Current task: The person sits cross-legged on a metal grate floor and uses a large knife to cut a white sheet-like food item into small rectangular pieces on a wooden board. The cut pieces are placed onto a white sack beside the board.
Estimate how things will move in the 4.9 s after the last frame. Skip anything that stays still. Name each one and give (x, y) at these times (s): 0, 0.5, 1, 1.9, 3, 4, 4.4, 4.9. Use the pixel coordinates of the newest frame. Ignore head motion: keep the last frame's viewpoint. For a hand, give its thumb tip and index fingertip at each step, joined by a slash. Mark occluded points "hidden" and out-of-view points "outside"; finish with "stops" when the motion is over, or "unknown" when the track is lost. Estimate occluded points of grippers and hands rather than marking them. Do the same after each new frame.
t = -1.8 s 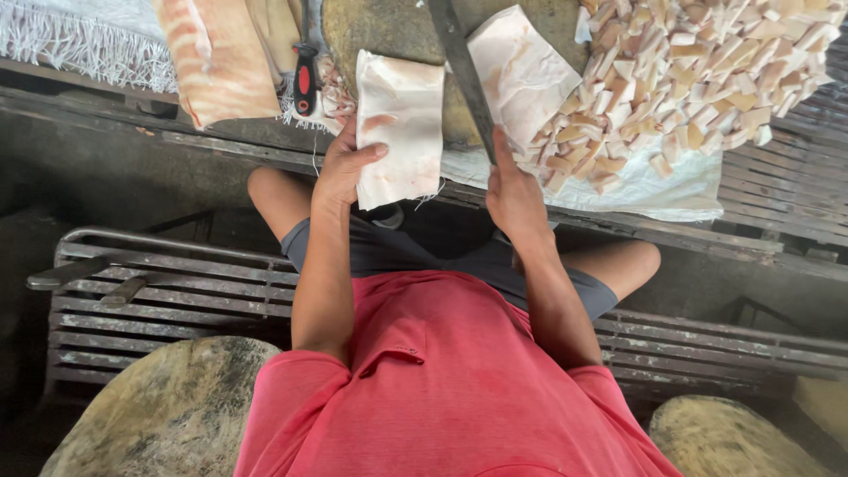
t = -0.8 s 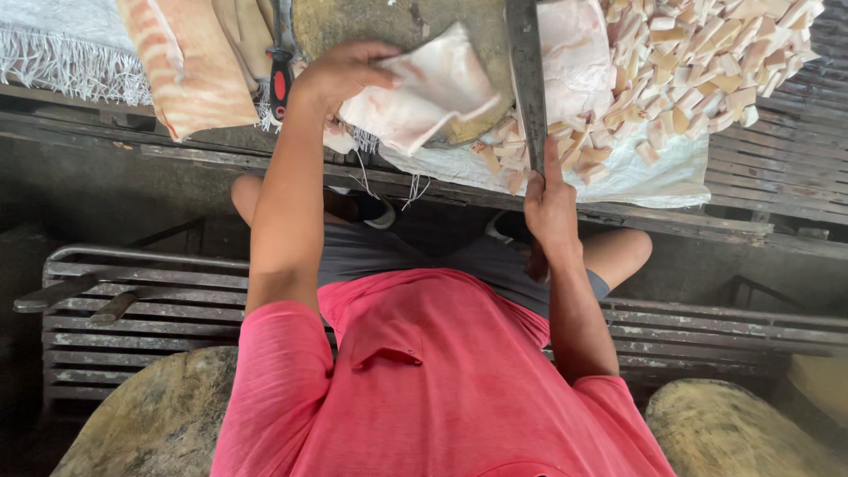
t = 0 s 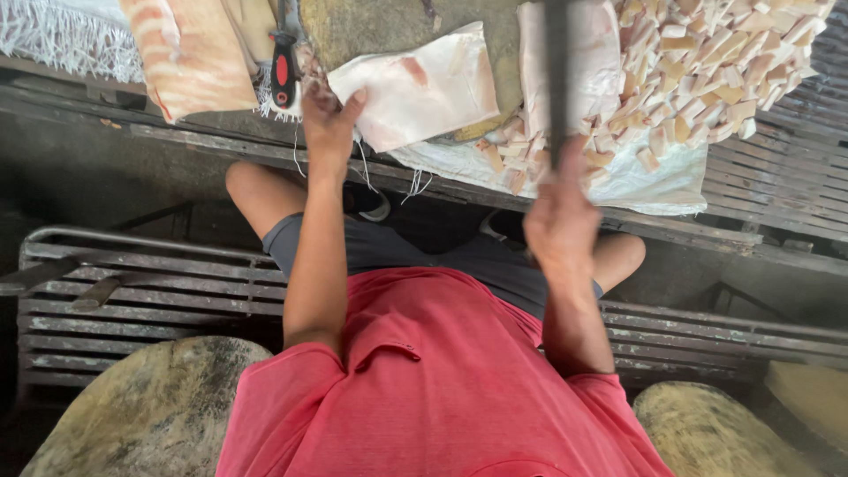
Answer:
large machete-like knife: (558, 80) (507, 96) (463, 84) (502, 81) (606, 91) (539, 120) (512, 125) (525, 131)
white pork skin slab with red mark: (417, 90) (408, 105) (414, 99) (437, 93) (450, 87) (469, 74) (472, 40) (460, 67)
left hand: (365, 95)/(329, 76) (378, 123)/(351, 112) (383, 118)/(366, 105) (409, 110)/(399, 100) (406, 113)/(388, 98) (478, 104)/(432, 76) (516, 75)/(470, 65) (482, 72)/(466, 48)
right hand: (553, 192)/(586, 147) (522, 203)/(538, 159) (493, 192)/(501, 149) (515, 189)/(531, 143) (560, 189)/(606, 154) (546, 221)/(564, 184) (526, 217)/(540, 176) (530, 228)/(550, 182)

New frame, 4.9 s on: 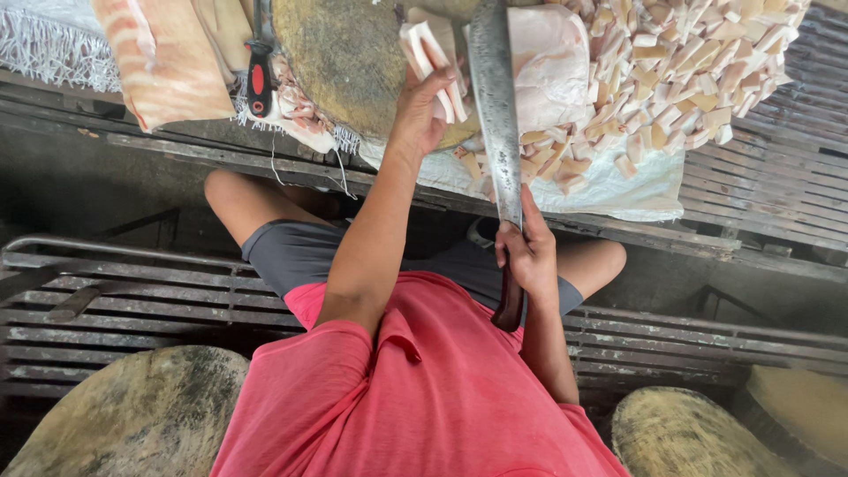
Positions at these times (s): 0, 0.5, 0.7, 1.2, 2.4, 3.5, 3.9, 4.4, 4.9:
large machete-like knife: (500, 133) (543, 132) (545, 130) (559, 126) (560, 114) (587, 127) (574, 121) (479, 98) (461, 85)
white pork skin slab with red mark: (435, 69) (477, 41) (486, 35) (480, 26) (473, 44) hidden hidden hidden hidden
squarish pale pink pork skin slab: (546, 69) (546, 69) (546, 69) (546, 69) (546, 69) (549, 80) (463, 31) (415, 71) (412, 94)
left hand: (456, 74)/(441, 50) (502, 73)/(471, 43) (509, 81)/(466, 28) (518, 65)/(459, 19) (495, 69)/(448, 35) (534, 60)/(511, 11) (439, 37)/(428, 44) (388, 83)/(385, 75) (391, 101)/(388, 92)
right hand: (506, 229)/(525, 183) (528, 225)/(553, 189) (530, 224)/(556, 189) (534, 217)/(561, 182) (536, 204)/(564, 168) (550, 216)/(582, 184) (541, 215)/(573, 178) (489, 200)/(507, 156) (489, 185)/(500, 141)

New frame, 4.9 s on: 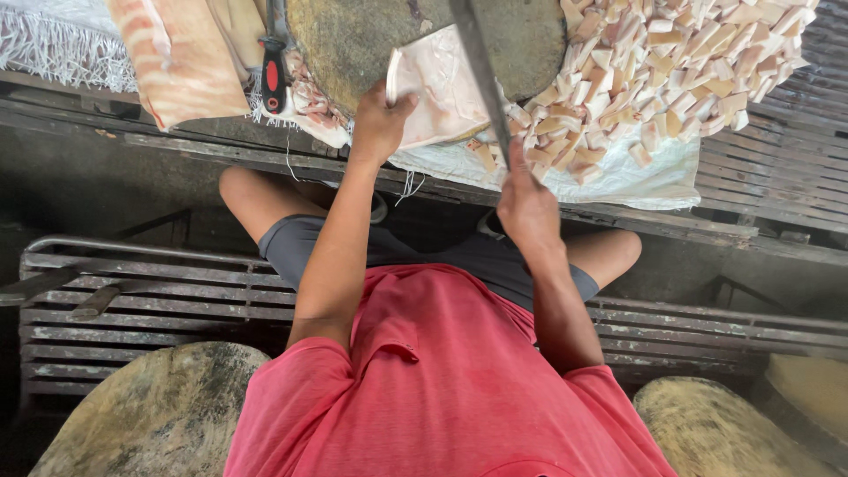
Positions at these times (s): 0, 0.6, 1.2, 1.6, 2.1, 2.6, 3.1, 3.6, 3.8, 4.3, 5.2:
large machete-like knife: (485, 77) (503, 80) (487, 77) (462, 85) (512, 87) (500, 97) (442, 87) (448, 93) (521, 89) (520, 98) (475, 128)
squarish pale pink pork skin slab: (437, 87) (429, 86) (453, 80) (450, 77) (454, 76) (434, 85) (460, 72) (459, 74) (463, 75) (464, 66) (424, 75)
left hand: (413, 95)/(409, 85) (413, 90)/(409, 84) (409, 95)/(401, 87) (404, 95)/(398, 85) (418, 87)/(413, 86) (410, 90)/(404, 93) (412, 89)/(396, 82) (415, 96)/(398, 87) (438, 101)/(414, 80) (475, 84)/(445, 48) (432, 73)/(431, 59)
right hand: (513, 179)/(525, 133) (517, 187)/(529, 144) (516, 182)/(529, 137) (496, 193)/(502, 150) (524, 183)/(539, 138) (511, 202)/(526, 158) (485, 183)/(489, 141) (493, 195)/(495, 149) (532, 192)/(545, 146) (548, 195)/(558, 154) (504, 222)/(510, 181)

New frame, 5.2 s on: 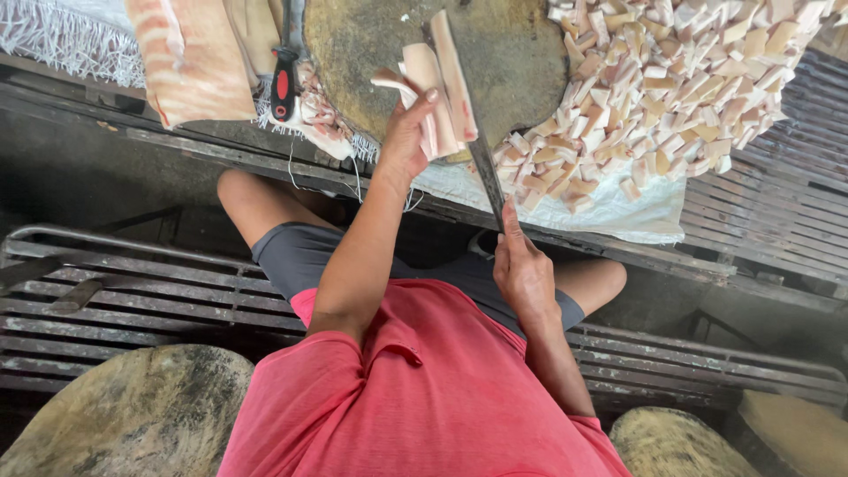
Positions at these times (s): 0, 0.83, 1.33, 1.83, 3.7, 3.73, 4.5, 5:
large machete-like knife: (478, 150) (538, 136) (468, 103) (287, 73) (732, 127) (715, 121) (598, 120) (586, 121)
large pork skin sheet, red-striped on one side: (192, 61) (192, 61) (192, 61) (143, 33) outside outside (602, 52) (564, 64)
left hand: (439, 94)/(438, 80) outside (372, 32)/(367, 15) (277, 82)/(207, 46) unknown
right hand: (500, 241)/(509, 202) (531, 233)/(552, 197) (482, 203)/(495, 157) (346, 162)/(336, 110) (658, 217)/(701, 191) (647, 212)/(688, 184) (567, 208)/(595, 176) (560, 207)/(587, 174)

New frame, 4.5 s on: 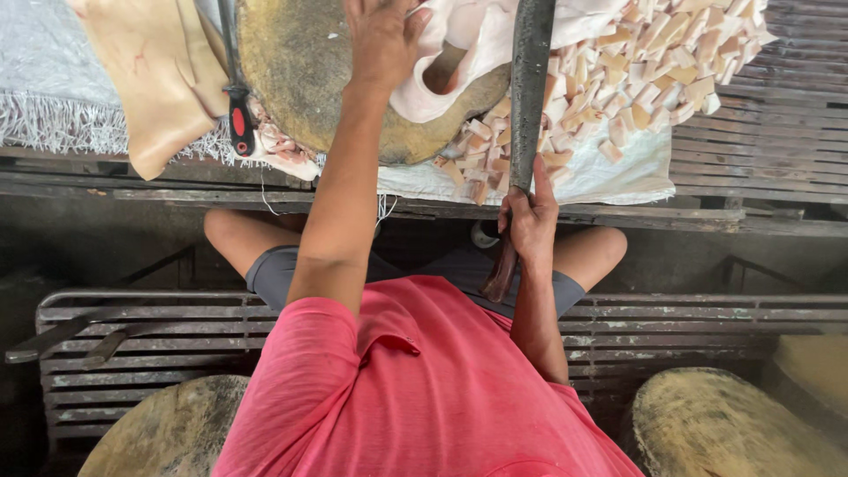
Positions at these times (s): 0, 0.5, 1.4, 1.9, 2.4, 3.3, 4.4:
large machete-like knife: (527, 99) (518, 103) (437, 106) (554, 97) (446, 112) (421, 101) (368, 94)
large pork skin sheet, red-striped on one side: (490, 37) (464, 53) (379, 69) (382, 77) (385, 60) (429, 40) (414, 50)
left hand: (426, 18)/outside (395, 50)/(384, 38) (371, 127)/(357, 87) (356, 118)/(358, 103) (348, 156)/(351, 141) (310, 80)/(306, 54) (274, 120)/(281, 96)
right hand: (515, 192)/(539, 154) (509, 192)/(532, 154) (476, 204)/(478, 163) (530, 193)/(556, 157) (479, 211)/(485, 171) (468, 211)/(468, 174) (446, 180)/(436, 141)

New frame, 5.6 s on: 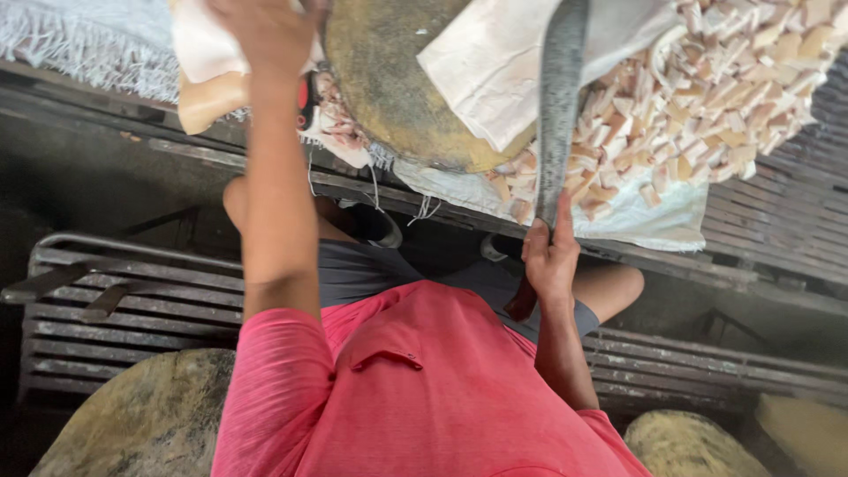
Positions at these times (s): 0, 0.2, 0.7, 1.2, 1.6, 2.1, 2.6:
large machete-like knife: (556, 119) (612, 132) (607, 158) (544, 133) (506, 127) (710, 174) (522, 139)
large pork skin sheet, red-striped on one side: (523, 64) (517, 61) (533, 71) (457, 87) (463, 95) (460, 103) (451, 113)
white pork skin offcut with a slit: (219, 37) (269, 49) stops
left hand: outside (477, 88)/(417, 62) (511, 82)/(491, 70) (370, 99)/(359, 97) (432, 135)/(383, 94) (433, 139)/(386, 107) (416, 160)/(382, 122)
right hand: (541, 226)/(569, 191) (568, 237)/(602, 207) (568, 245)/(602, 216) (544, 232)/(568, 195) (520, 233)/(535, 199) (626, 251)/(684, 237) (530, 248)/(550, 211)

